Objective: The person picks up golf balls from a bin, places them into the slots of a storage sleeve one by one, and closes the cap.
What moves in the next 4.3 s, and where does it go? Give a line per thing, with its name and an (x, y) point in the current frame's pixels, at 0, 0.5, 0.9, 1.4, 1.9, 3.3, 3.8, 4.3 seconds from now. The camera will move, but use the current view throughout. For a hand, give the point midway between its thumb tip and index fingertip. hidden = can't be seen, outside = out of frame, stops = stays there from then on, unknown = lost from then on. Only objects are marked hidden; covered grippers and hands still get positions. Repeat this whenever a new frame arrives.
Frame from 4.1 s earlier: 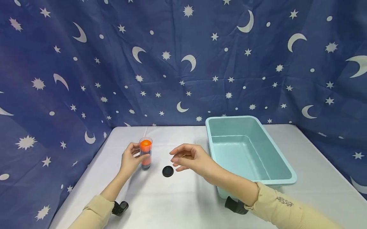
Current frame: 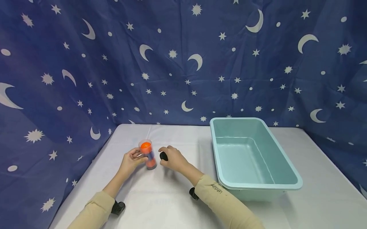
round black cap: (164, 156) (160, 143) (158, 137) (152, 137) (146, 142) stops
right hand: (160, 156) (157, 143) (154, 136) (149, 136) (146, 143) (145, 148) (144, 147) (145, 140)

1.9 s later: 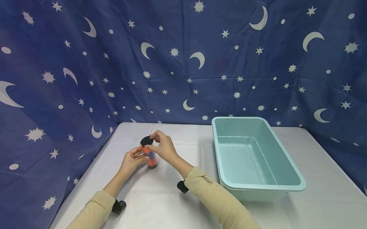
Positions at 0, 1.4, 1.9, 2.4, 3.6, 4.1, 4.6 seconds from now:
right hand: (147, 142) (146, 147) (145, 146) (146, 139) (153, 146) (154, 146) unknown

